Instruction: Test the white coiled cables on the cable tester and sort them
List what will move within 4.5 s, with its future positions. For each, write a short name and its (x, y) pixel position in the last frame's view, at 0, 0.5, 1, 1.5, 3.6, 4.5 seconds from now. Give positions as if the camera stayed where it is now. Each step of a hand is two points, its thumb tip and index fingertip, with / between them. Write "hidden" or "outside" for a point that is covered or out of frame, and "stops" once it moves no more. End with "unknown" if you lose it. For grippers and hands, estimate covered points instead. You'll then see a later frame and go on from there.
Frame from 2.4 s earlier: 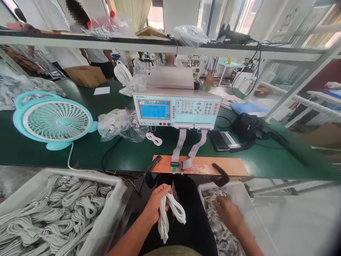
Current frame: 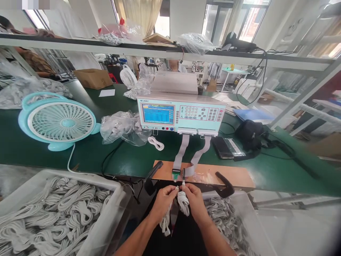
white coiled cable: (167, 223) (169, 216) (167, 216) hidden (176, 219) (179, 210)

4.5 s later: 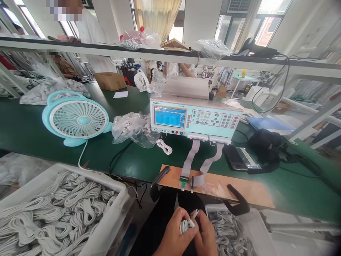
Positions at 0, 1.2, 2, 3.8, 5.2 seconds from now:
white coiled cable: (186, 225) (190, 214) (189, 215) hidden hidden
left hand: (191, 227)/(187, 225) (184, 201)/(184, 204) (184, 194)/(182, 206) (18, 203)/(34, 194) unknown
right hand: (192, 220)/(190, 221) (191, 198)/(186, 201) (190, 194)/(186, 201) unknown

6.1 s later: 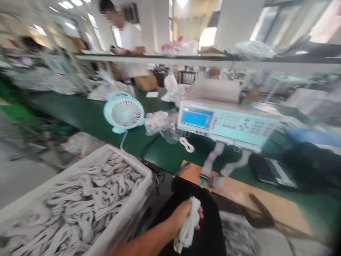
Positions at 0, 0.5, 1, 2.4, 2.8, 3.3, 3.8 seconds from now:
white coiled cable: (191, 221) (198, 227) (204, 217) (207, 213) (206, 211) (206, 209) (204, 207)
white coiled cable: (181, 237) (183, 240) (180, 228) (190, 225) (188, 221) (188, 216) (187, 215)
left hand: (195, 202)/(201, 215) (197, 209)/(198, 212) (195, 232)/(199, 214) (206, 201)/(203, 209) (206, 200)/(201, 209) (203, 193)/(199, 202) (202, 191)/(198, 201)

